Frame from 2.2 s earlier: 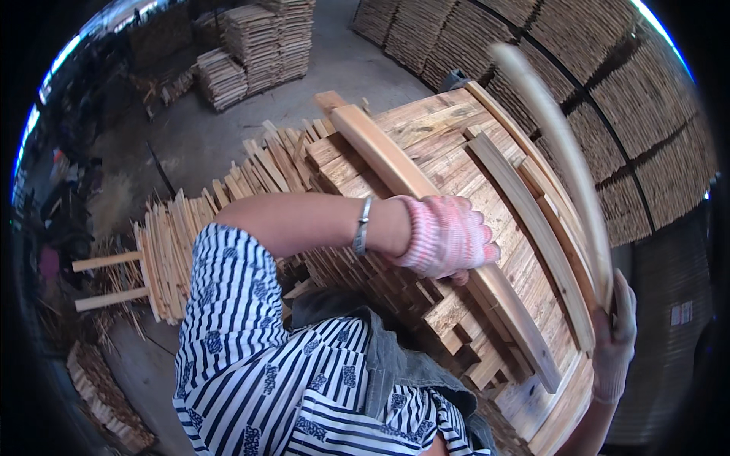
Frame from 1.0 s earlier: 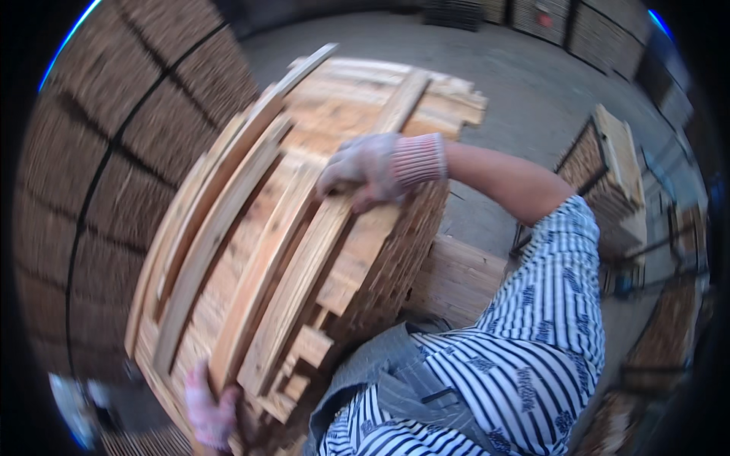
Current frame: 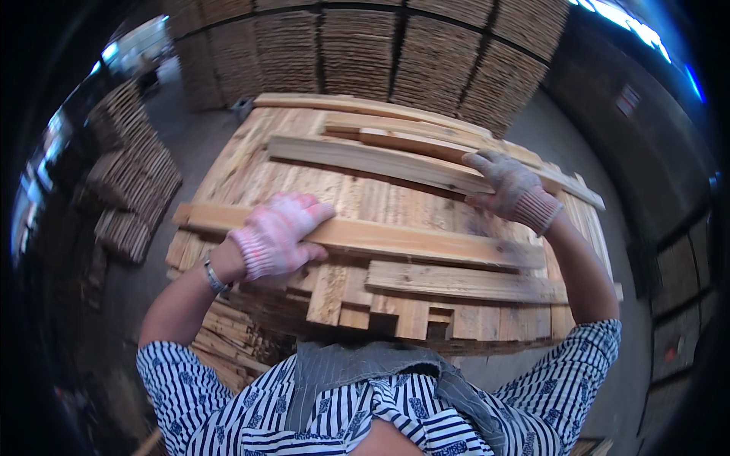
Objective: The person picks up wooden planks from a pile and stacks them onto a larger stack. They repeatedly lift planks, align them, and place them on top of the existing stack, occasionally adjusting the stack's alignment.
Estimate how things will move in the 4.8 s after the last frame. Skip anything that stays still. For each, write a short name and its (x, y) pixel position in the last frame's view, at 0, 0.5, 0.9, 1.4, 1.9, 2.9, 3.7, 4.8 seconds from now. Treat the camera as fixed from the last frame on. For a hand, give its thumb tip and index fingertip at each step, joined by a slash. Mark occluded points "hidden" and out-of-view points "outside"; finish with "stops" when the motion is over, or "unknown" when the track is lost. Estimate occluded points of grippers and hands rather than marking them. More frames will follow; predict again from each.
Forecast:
light orange wooden plank: (359, 236) (311, 219) (269, 62) (598, 199) (579, 219) hidden hidden hidden
greyish pale plank: (382, 163) (376, 162) (448, 183) (453, 188) (414, 189) (230, 162) (251, 143) (251, 143)
tan knotty plank: hidden hidden hidden (417, 176) (417, 176) (417, 176) (427, 187) (490, 242)
long tan plank: (445, 148) (445, 148) (445, 148) (445, 148) (445, 148) (473, 146) (560, 221) (556, 239)
shorter tan plank: (411, 129) (411, 129) (411, 129) (411, 129) (411, 129) (447, 125) (573, 186) (548, 206)
left hand: (317, 253)/(325, 214) (236, 244)/(240, 193) (260, 91)/(269, 89) (405, 176)/(409, 141) (376, 195)/(397, 165) (240, 143)/(234, 142) (347, 186)/(348, 162) (406, 143)/(392, 123)
right hand: (473, 200)/(472, 161) (447, 194)/(444, 161) (485, 103)/(465, 90) (590, 206)/(595, 177) (579, 239)/(589, 208) (484, 155)/(478, 124) (593, 212)/(557, 196) (579, 202)/(552, 192)

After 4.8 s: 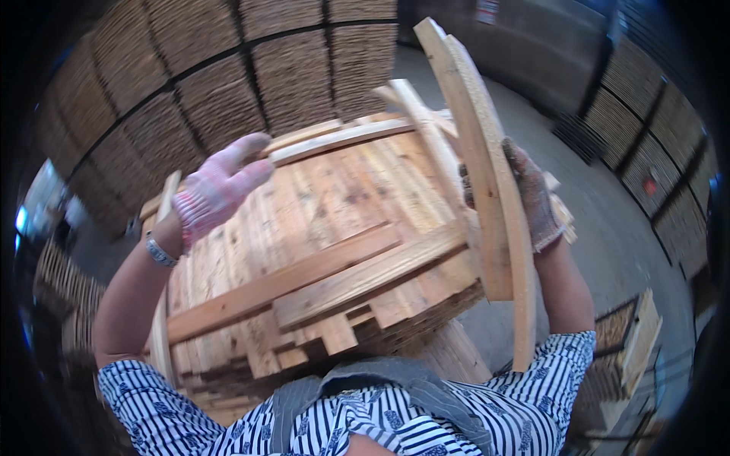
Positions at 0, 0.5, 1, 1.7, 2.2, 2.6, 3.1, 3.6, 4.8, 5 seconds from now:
light orange wooden plank: hidden (472, 152) (472, 152) (520, 220) (547, 173) (543, 158) (608, 374) (465, 434) hidden hidden
greyish pale plank: (160, 285) (168, 257) (158, 251) hidden hidden hidden hidden hidden hidden hidden
long tan plank: (508, 194) (373, 192) (356, 208) (355, 225) (355, 225) (355, 225) (355, 225) (355, 225) (365, 194) (385, 183)
shorter tan plank: (477, 160) (323, 148) (302, 144) (350, 171) (350, 171) (350, 171) (350, 171) (350, 171) (329, 135) (361, 150)
bunch of pale thin slats: hidden (435, 182) (435, 182) (537, 157) (540, 140) (531, 140) (621, 372) (467, 437) hidden hidden
left hand: (275, 165)/(269, 146) (200, 231)/(186, 210) (187, 201)/(189, 200) (257, 204)/(262, 183) (267, 222)/(270, 196) (280, 219)/(280, 194) (267, 211)/(273, 189) (260, 201)/(268, 181) (282, 218)/(283, 197) (279, 220)/(281, 200)
right hand: (513, 139)/(478, 141) (333, 162)/(349, 138) (291, 198)/(297, 147) (513, 178)/(523, 123) (549, 181)/(554, 140) (566, 188)/(568, 148) (591, 378)/(612, 367) (451, 439)/(476, 438) (338, 204)/(344, 150) (343, 177)/(358, 148)

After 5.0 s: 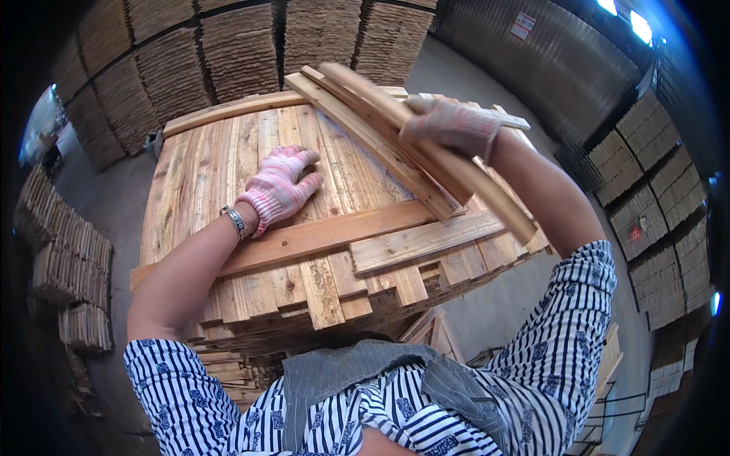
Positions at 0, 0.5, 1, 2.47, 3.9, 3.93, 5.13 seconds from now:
tan knotty plank: (371, 142) (371, 142) (375, 146) (266, 136) (171, 229) (173, 226) (178, 227)
long tan plank: (433, 148) (415, 121) (403, 139) (399, 133) (187, 216) (193, 214) (206, 228)
shorter tan plank: (382, 128) (382, 128) hidden (384, 125) (143, 275) stops
left hand: (317, 177)/(313, 159) (313, 174)/(311, 157) (369, 145)/(366, 137) (261, 127)/(251, 126) (162, 192)/(158, 196) (166, 188)/(162, 194) (181, 201)/(181, 194)
right hand: (403, 139)/(398, 119) (389, 105)/(391, 99) (373, 122)/(386, 112) (368, 125)/(375, 106) (170, 193)/(188, 155) (181, 185)/(194, 150) (195, 169)/(211, 150)

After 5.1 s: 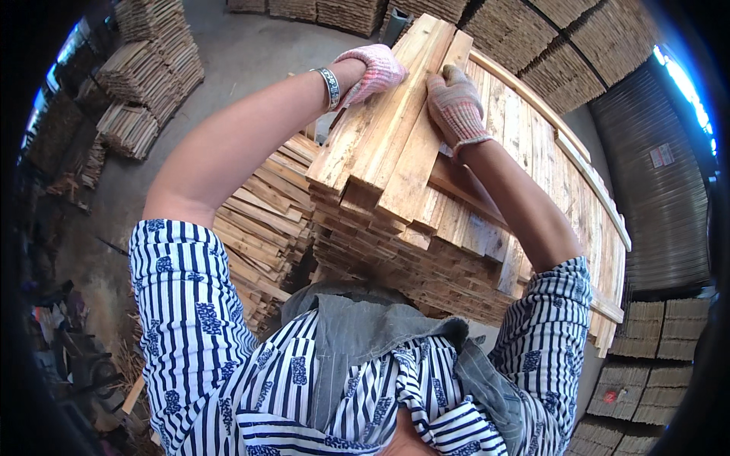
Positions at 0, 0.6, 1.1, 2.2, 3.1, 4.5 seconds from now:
long tan plank: (424, 131) (420, 120) (427, 114) (433, 145) stops
dark metal post: (395, 27) (395, 27) (395, 27) (350, 82) (355, 91) (355, 42)
left hand: (396, 86)/(390, 78) (395, 73)/(383, 71) (400, 79)/(380, 60) (386, 45)/(377, 49) (409, 35)/(398, 16) outside
right hand: (430, 72)/(444, 69) (424, 77)/(441, 73) (427, 42)/(427, 40) (396, 60)/(399, 40) (404, 64)/(404, 44) (389, 69)/(398, 49)

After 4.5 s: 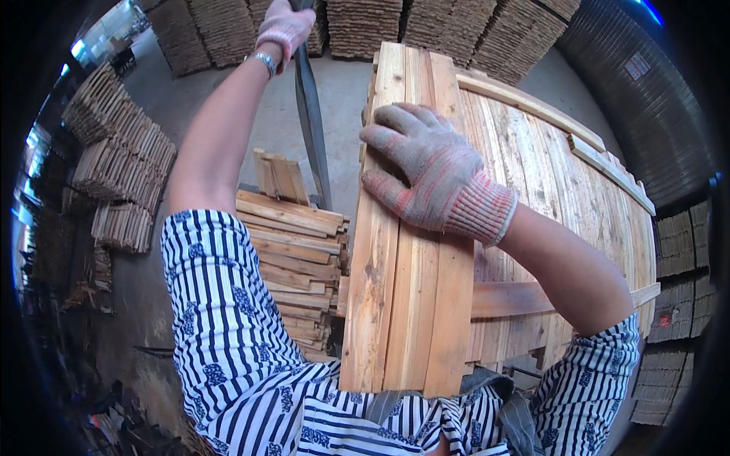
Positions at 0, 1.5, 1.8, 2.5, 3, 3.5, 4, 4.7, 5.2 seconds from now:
tan knotty plank: (376, 228) (376, 228) (376, 228) (376, 228) (376, 228) (329, 226) (316, 238) (366, 235) (366, 235)
long tan plank: (454, 245) (454, 245) (454, 245) (454, 245) (454, 245) (399, 235) (370, 231) (437, 261) (437, 261)
dark metal post: (310, 108) (321, 170) (325, 159) (333, 131) hidden hidden hidden hidden hidden
left hand: (301, 11)/outside (299, 158)/(284, 138) (351, 120)/(328, 83) (360, 102)/(329, 65) (356, 213)/(356, 178) (352, 209)/(333, 194) (328, 207)/(306, 186) (288, 223)/(294, 201) (290, 207)/(288, 186)
right hand: (372, 173)/(372, 133) (370, 160)/(369, 121) (371, 162)/(368, 123) (372, 171)/(373, 135) (359, 160)/(363, 122) (398, 137)/(424, 88) (371, 152)/(374, 124) (480, 381)/(468, 387) (473, 353)/(473, 351)

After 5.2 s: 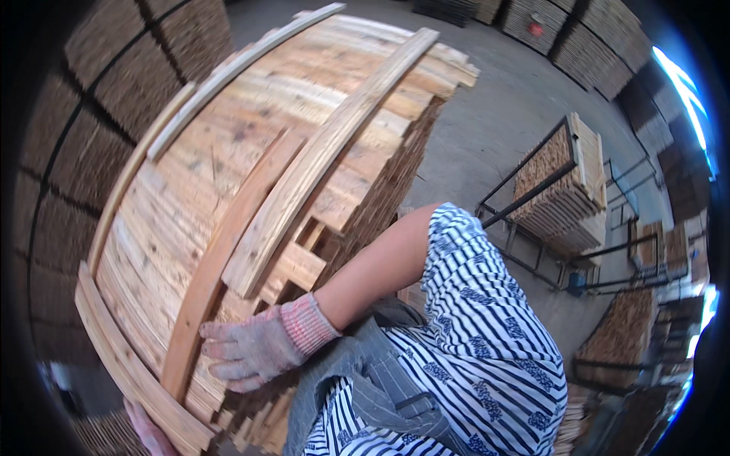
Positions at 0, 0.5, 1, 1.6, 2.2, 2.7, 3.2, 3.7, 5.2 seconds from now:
bundle of wooden planks: hidden hidden (290, 430) (290, 430) (295, 426) (297, 431) (298, 433) (296, 431) outside
left hand: (131, 401)/(129, 388) (151, 410)/(137, 395) outside (371, 410)/(372, 403) (311, 421)/(327, 424) (324, 437)/(327, 430) (328, 416)/(324, 419) (331, 419)/(328, 419) (325, 446)/(329, 440)
right hand: (253, 373)/(234, 382) (302, 399)/(279, 411) (340, 338)/(330, 342) (332, 370)/(339, 362) (302, 389)/(299, 374) (312, 408)/(327, 399) (308, 426)/(300, 410) (311, 422)/(302, 404) (321, 435)/(296, 423)

